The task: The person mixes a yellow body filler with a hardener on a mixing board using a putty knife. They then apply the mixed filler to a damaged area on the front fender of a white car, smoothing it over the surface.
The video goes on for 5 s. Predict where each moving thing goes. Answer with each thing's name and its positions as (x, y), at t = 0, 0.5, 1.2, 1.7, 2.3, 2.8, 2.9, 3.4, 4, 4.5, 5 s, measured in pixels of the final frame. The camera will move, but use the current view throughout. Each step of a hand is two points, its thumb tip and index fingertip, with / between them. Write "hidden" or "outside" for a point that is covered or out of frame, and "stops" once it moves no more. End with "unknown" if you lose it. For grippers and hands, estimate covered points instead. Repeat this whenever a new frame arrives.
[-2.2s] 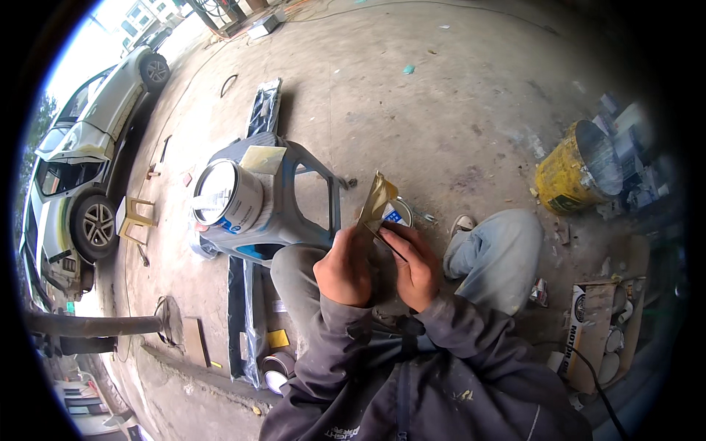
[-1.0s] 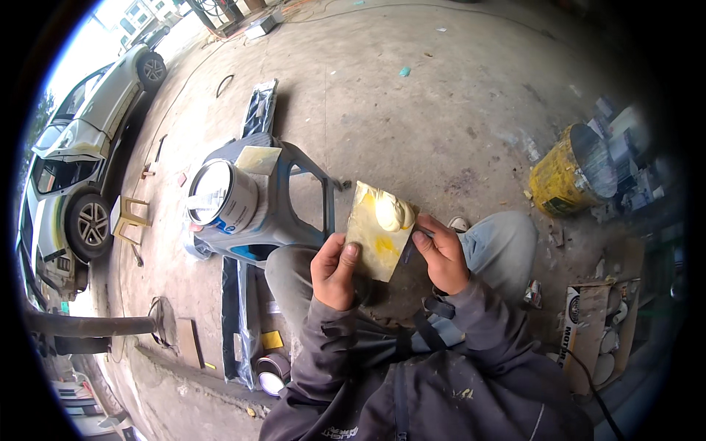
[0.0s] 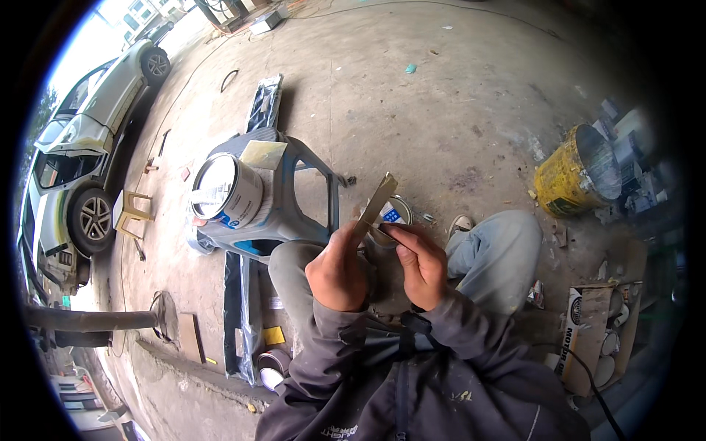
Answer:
yellow-stained mixing board: (375, 206) (381, 231) (377, 214) (366, 223) (377, 212) (374, 210) (372, 203) (378, 230) (391, 235) (387, 244) (376, 208)
dark flat putty knife: (393, 234) (426, 224) (423, 211) (443, 192) (410, 217) (401, 216) (391, 227) (412, 204) (426, 221) (436, 196) (397, 229)
left hand: (350, 238)/(351, 224) (354, 242)/(363, 237) (352, 237)/(355, 227) (342, 235)/(350, 230) (359, 238)/(360, 229) (352, 238)/(353, 226) (348, 236)/(349, 222) (351, 239)/(361, 233) (379, 262)/(378, 249) (364, 254)/(370, 252) (357, 239)/(358, 227)
right hand: (401, 243)/(390, 225) (419, 226)/(405, 209) (429, 221)/(419, 203) (458, 193)/(444, 170) (415, 226)/(407, 204) (406, 224)/(395, 206) (397, 237)/(386, 220) (418, 217)/(403, 198) (435, 218)/(423, 210) (448, 205)/(431, 178) (402, 238)/(393, 219)

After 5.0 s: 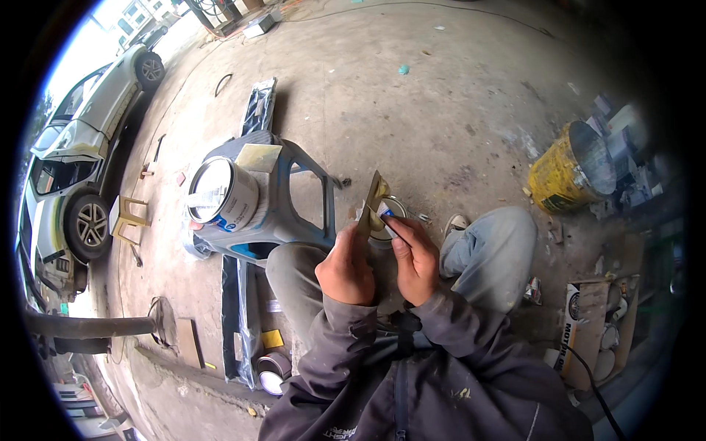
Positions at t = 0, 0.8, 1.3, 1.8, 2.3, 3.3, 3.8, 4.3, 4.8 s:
yellow-stained mixing board: (372, 206) (375, 231) (377, 214) (368, 211) (367, 232) (359, 211) (377, 236) (370, 206) (375, 234)
dark flat putty knife: (393, 227) (435, 188) (399, 218) (389, 229) (402, 204) (396, 228) (418, 227) (382, 240) (418, 234)
left hand: (354, 238)/(355, 226) (351, 242)/(358, 240) (363, 245)/(363, 230) (349, 242)/(350, 225) (342, 245)/(353, 240) (335, 241)/(336, 226) (351, 249)/(359, 246) (347, 239)/(346, 225) (350, 246)/(359, 244)
right hand: (398, 236)/(388, 217) (450, 190)/(430, 164) (408, 230)/(400, 210) (398, 239)/(388, 223) (410, 214)/(393, 196) (403, 237)/(392, 224) (415, 228)/(400, 213) (394, 251)/(383, 233) (413, 237)/(401, 220)

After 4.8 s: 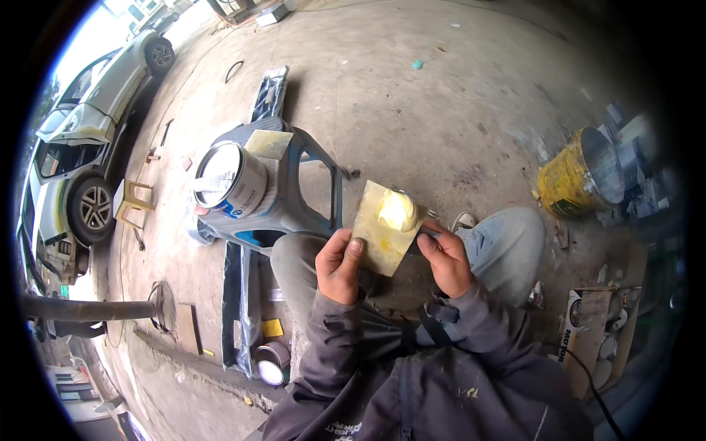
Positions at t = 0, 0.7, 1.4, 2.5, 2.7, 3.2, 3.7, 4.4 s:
yellow-stained mixing board: (385, 227) (391, 209) (391, 230) (373, 222) (390, 228) (381, 197) (379, 226) (378, 209)
dark flat putty knife: (428, 229) (432, 209) (434, 229) (462, 191) (438, 194) (402, 229) (422, 200) (443, 204)
left hand: (359, 239)/(368, 237) (360, 238)/(363, 223) (363, 240)/(372, 237) (345, 239)/(350, 230) (365, 236)/(373, 234) (361, 230)/(361, 216) (355, 233)/(364, 229) (350, 235)/(350, 221)
right hand: (424, 232)/(411, 214) (439, 223)/(429, 200) (427, 231)/(413, 214) (478, 198)/(463, 166) (450, 206)/(431, 185) (407, 238)/(397, 220) (429, 214)/(414, 195) (446, 215)/(435, 194)

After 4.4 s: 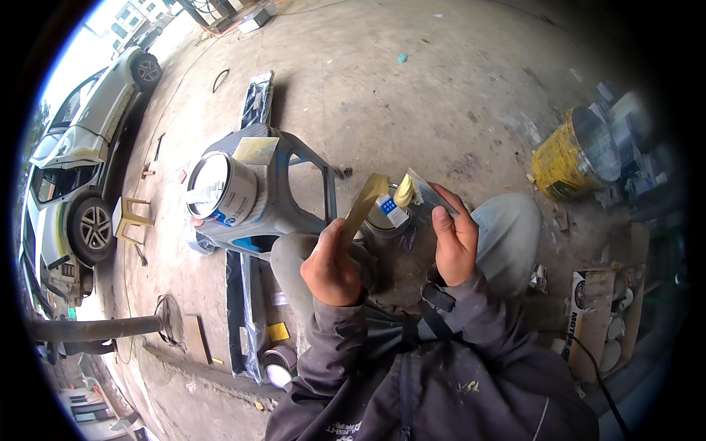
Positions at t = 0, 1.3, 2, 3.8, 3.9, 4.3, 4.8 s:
yellow-stained mixing board: (364, 206) (358, 205) (375, 210) (376, 197) (375, 197) (383, 230) (381, 202)
dark flat putty knife: (429, 196) (391, 222) (407, 215) (394, 229) (393, 232) (440, 194) (397, 231)
left hand: (338, 235)/(337, 221) (336, 234)/(336, 221) (348, 241)/(349, 225) (357, 231)/(357, 218) (355, 230)/(355, 217) (355, 238)/(363, 234) (358, 237)/(358, 222)
right hand: (433, 208)/(421, 187) (408, 236)/(395, 219) (416, 223)/(404, 205) (403, 237)/(393, 218) (401, 240)/(391, 222) (453, 201)/(433, 178) (404, 239)/(395, 220)

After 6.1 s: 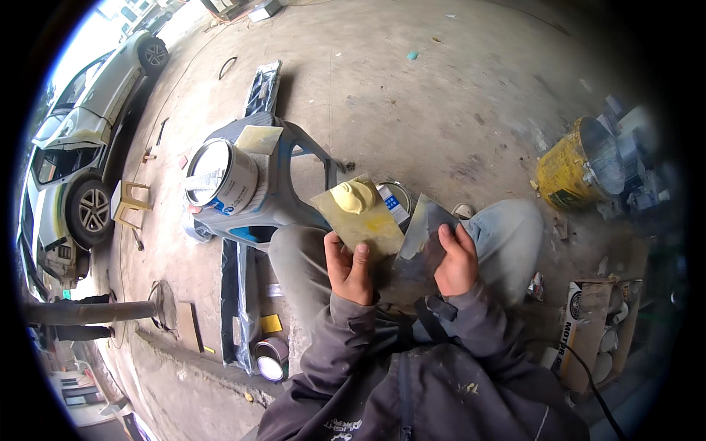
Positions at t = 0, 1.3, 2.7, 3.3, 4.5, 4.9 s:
yellow-stained mixing board: (359, 217) (390, 199) (388, 196) (381, 229) (384, 211) (369, 225)
dark flat putty knife: (426, 232) (405, 234) (405, 232) (427, 230) (418, 222) (456, 197)
left hand: (363, 244)/(356, 229) (369, 230)/(369, 218) (365, 225)/(366, 215) (357, 235)/(366, 232) (363, 238)/(365, 227) (348, 236)/(352, 231)
right hand: (446, 223)/(435, 215) (407, 240)/(399, 220) (408, 240)/(400, 220) (425, 230)/(415, 210) (423, 234)/(416, 212) (469, 211)/(454, 183)

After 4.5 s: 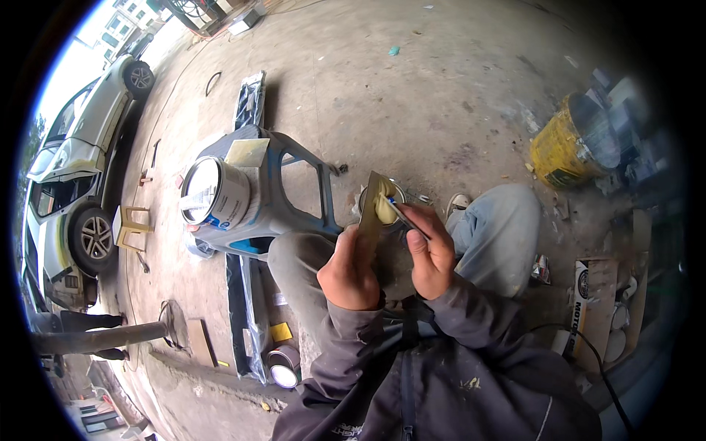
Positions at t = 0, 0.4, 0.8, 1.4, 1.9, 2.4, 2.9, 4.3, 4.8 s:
yellow-stained mixing board: (373, 211) (359, 226) (366, 221) (376, 242) (373, 208) (376, 238) (379, 230) (349, 166) (415, 58)
dark flat putty knife: (407, 218) (443, 189) (429, 206) (432, 202) (393, 238) (424, 221) (420, 235) (444, 165) (448, 32)
left hand: (354, 239)/(356, 228) (340, 239)/(343, 233) (351, 241)/(351, 233) (352, 249)/(357, 244) (354, 244)/(353, 231) (349, 245)/(358, 237) (381, 258)/(373, 241) (334, 188)/(339, 184) (394, 58)/(402, 64)
right hand: (414, 230)/(404, 208) (457, 202)/(439, 175) (430, 220)/(422, 199) (447, 209)/(427, 187) (398, 245)/(387, 226) (423, 227)/(408, 210) (439, 221)/(430, 213) (462, 167)/(448, 142) (459, 31)/(446, 27)

